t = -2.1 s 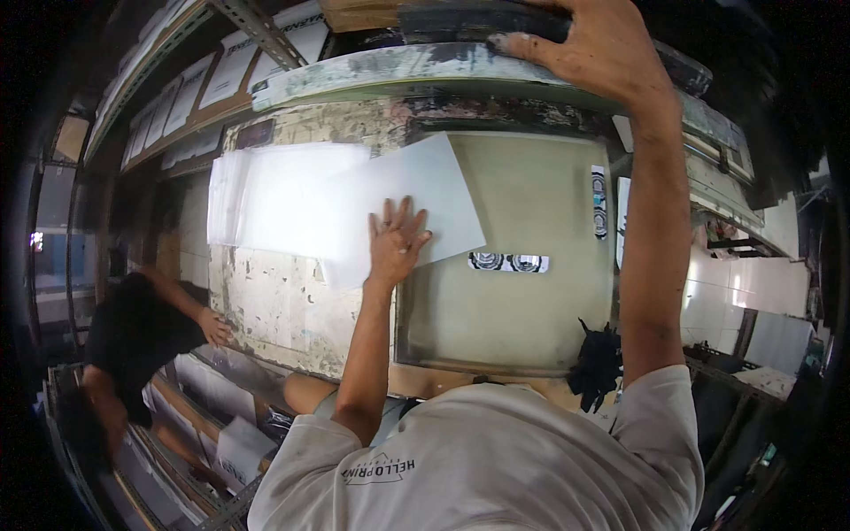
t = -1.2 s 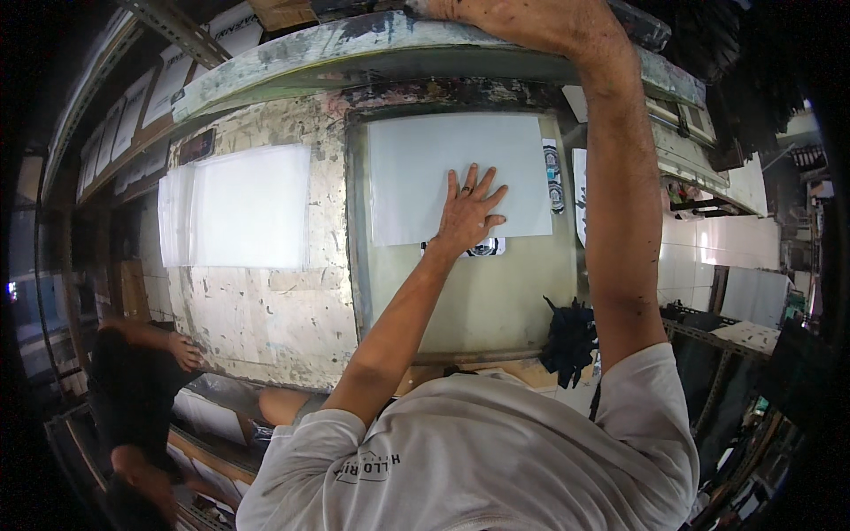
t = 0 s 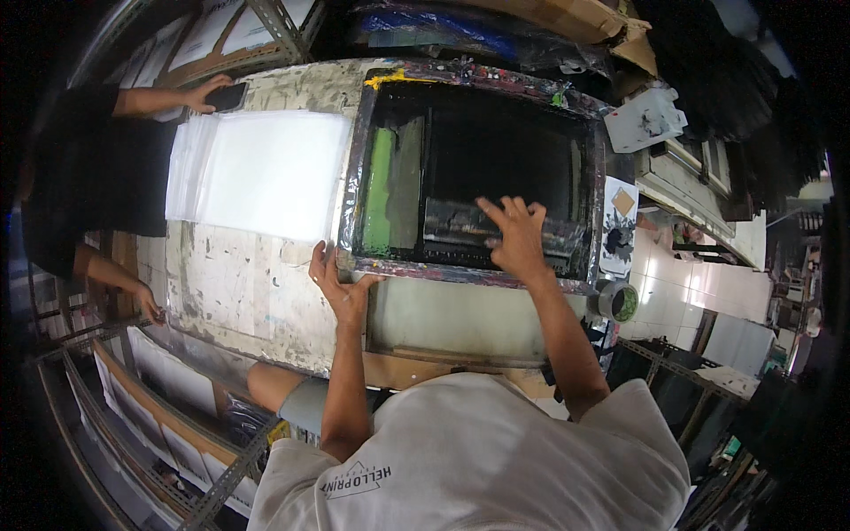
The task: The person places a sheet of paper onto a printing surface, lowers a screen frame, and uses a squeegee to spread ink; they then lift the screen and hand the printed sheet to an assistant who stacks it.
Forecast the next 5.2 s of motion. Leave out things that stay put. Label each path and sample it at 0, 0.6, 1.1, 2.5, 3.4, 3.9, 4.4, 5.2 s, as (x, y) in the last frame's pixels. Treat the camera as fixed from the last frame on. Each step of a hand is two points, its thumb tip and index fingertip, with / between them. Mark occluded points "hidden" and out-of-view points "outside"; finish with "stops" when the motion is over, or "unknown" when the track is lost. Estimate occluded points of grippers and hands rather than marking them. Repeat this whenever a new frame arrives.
ink-stained screen printing frame: (475, 179) (471, 176) (482, 176) (545, 47) (480, 31) (488, 28) (531, 42) (551, 52)
black squeegee: (505, 228) (504, 94) (513, 187) (570, 5) outside outside outside (553, 10)
white sheet: hidden hidden hidden (494, 180) (179, 290) (179, 290) hidden hidden
white sheet: (270, 173) (270, 173) (270, 173) (270, 173) (270, 173) (284, 174) (464, 174) (507, 183)
left hand: (382, 275)/(338, 246) (386, 278)/(336, 248) (369, 271)/(330, 241) (392, 207)/(390, 206) (323, 217)/(309, 206) (346, 193)/(343, 185) (492, 214)/(492, 181) (531, 236)/(536, 204)
right hand: (494, 242)/(480, 202) (501, 97)/(488, 66) (501, 191)/(479, 166) (549, 16)/outside (549, 29)/outside (556, 21)/outside (550, 16)/outside (551, 22)/outside

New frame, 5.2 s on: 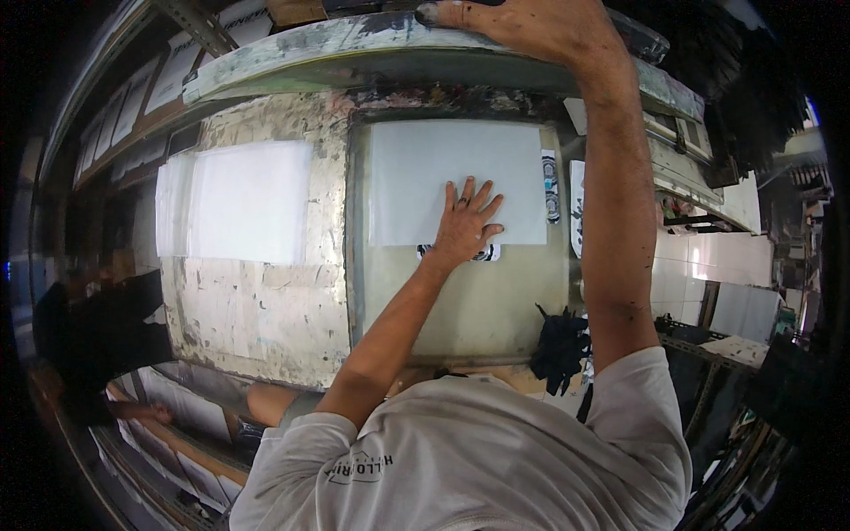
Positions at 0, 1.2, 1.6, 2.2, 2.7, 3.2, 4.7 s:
ink-stained screen printing frame: (452, 46) (429, 178) (429, 179) (431, 176) (428, 178) (436, 177) (413, 66)
black squeegee: (445, 4) (448, 97) (469, 226) (467, 234) (455, 97) (469, 165) (441, 16)
white sheet: (458, 182) hidden hidden hidden hidden hidden (405, 182)
left hand: (500, 230)/(500, 198) (361, 285)/(316, 264) (360, 284)/(313, 264) (361, 285)/(316, 264) (359, 290)/(313, 269) (348, 289)/(311, 267) (317, 230)/(318, 236)
right hand: (439, 18)/outside (443, 99)/(436, 84) (461, 236)/(445, 218) (459, 251)/(441, 211) (450, 110)/(435, 75) (456, 172)/(434, 152) (446, 47)/outside

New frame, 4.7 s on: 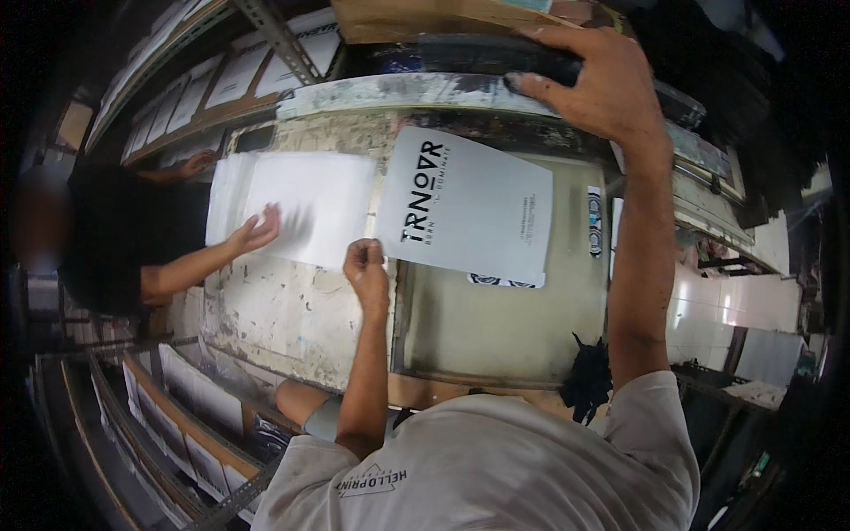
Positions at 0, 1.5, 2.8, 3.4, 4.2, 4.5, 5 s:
ink-stained screen printing frame: (491, 100) (473, 91) (518, 99) (509, 106) (490, 208) stops
black squeegee: (518, 57) (517, 53) (518, 58) (518, 63) (516, 268) (516, 182) (519, 136)
white sheet: (467, 206) (157, 376) hidden hidden hidden hidden hidden
white sheet: (305, 206) (306, 203) (508, 212) stops
left hand: (375, 240)/(375, 246) (323, 228)/(322, 231) (543, 265)/(547, 234) (531, 248)/(529, 207) (409, 302)/(366, 274) (407, 304)/(367, 277) (403, 306)/(369, 280)
right hand: (521, 87)/(531, 39) (534, 83)/(542, 34) (517, 73)/(532, 33) (519, 85)/(537, 39) (507, 283)/(495, 243) (514, 194)/(502, 156) (517, 140)/(500, 120)

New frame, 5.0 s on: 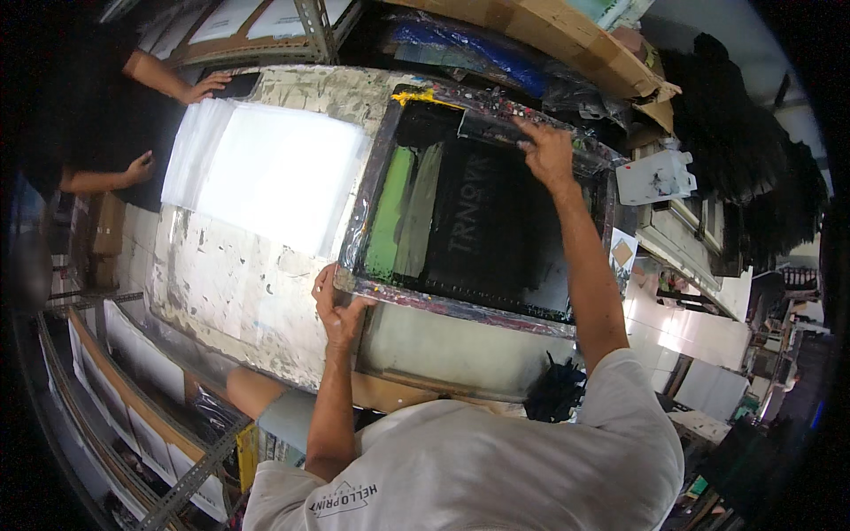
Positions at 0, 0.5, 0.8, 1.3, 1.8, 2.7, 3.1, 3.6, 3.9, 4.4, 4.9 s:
ink-stained screen printing frame: (481, 210) (507, 208) (547, 190) (597, 159) (583, 146) (518, 95) (516, 90) (573, 118) (600, 132) (581, 127) (535, 192)
black squeegee: (529, 141) (527, 291) (594, 187) (632, 121) (629, 110) (591, 78) (589, 73) (607, 83) (619, 93) (594, 86) (575, 183)
white sheet: (511, 223) (511, 223) (511, 223) (516, 222) (547, 231) (114, 346) (114, 346) (114, 346) (114, 346) hidden hidden
white sheet: (276, 175) (276, 175) (276, 175) (276, 175) (276, 175) (276, 175) (280, 176) (462, 214) (513, 211) (513, 222) (521, 268)
left hand: (373, 299)/(340, 266) (358, 276)/(316, 243) (347, 197)/(306, 170) (412, 251)/(400, 240) (417, 224)/(399, 208) (326, 230)/(316, 218) (309, 208)/(307, 207) (463, 248)/(468, 220) (513, 251)/(523, 226) (519, 270)/(530, 244) (360, 210)/(306, 171)
right hand: (526, 145)/(514, 120) (507, 302)/(508, 262) (559, 215)/(593, 144) (604, 117)/(622, 70) (605, 114)/(615, 66) (604, 120)/(628, 73) (603, 116)/(630, 72) (598, 111)/(627, 66) (617, 112)/(628, 78) (611, 105)/(622, 76) (575, 206)/(586, 155)

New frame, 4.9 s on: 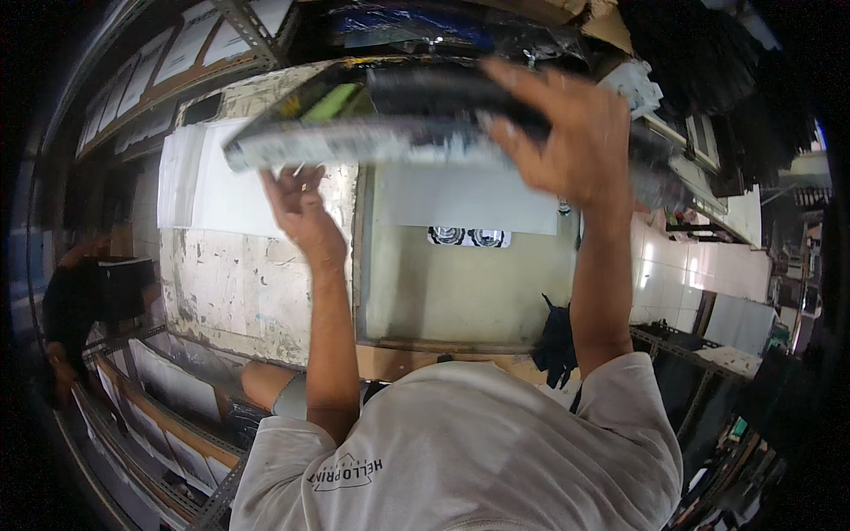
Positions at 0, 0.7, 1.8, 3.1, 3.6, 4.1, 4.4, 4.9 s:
ink-stained screen printing frame: (452, 119) (446, 163) (455, 157) (466, 42) (419, 37) (426, 26) (423, 25) (433, 37)
black squeegee: (491, 100) (478, 197) (491, 207) (499, 6) outside outside outside (486, 1)
white sheet: (458, 196) hidden hidden (462, 165) (248, 211) (62, 327) stops
white sheet: (246, 189) (246, 189) (246, 189) (246, 189) (246, 189) (254, 173) (253, 172) (373, 182)
left hand: (311, 182)/(265, 163) (362, 268)/(323, 244) (341, 261)/(309, 237) (362, 197)/(364, 205) (234, 242)/(211, 250) (297, 212)/(289, 209) (289, 206)/(283, 207) (397, 212)/(390, 186)
right hand: (502, 123)/(490, 69) (472, 212)/(461, 172) (476, 212)/(456, 184) (489, 30)/outside (501, 29)/outside (504, 22)/outside (504, 21)/outside (513, 22)/outside

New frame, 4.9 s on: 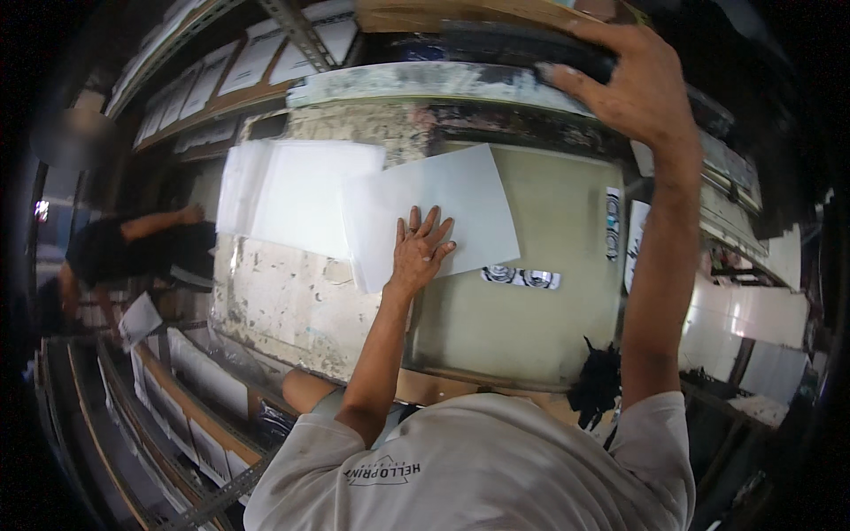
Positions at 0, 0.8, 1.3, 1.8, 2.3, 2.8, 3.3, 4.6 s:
ink-stained screen printing frame: (491, 88) (543, 89) (540, 88) (531, 101) (502, 206) (501, 202) (500, 200) (503, 186)
black squeegee: (538, 53) (536, 49) (543, 126) (543, 194) (539, 247) (534, 226) (534, 122) (534, 187)
white sheet: (432, 216) (528, 211) stops
left hand: (452, 247)/(447, 221) (548, 258)/(555, 225) (548, 265)/(555, 230) (526, 234)/(515, 192) (400, 282)/(368, 251) (415, 297)/(378, 271) (409, 297)/(377, 271) (347, 220)/(311, 199)
right hand: (563, 75)/(569, 29) (547, 56)/(557, 29) (549, 61)/(562, 33) (550, 77)/(572, 34) (533, 258)/(525, 227) (529, 241)/(519, 198) (531, 131)/(523, 99) (550, 223)/(538, 159)

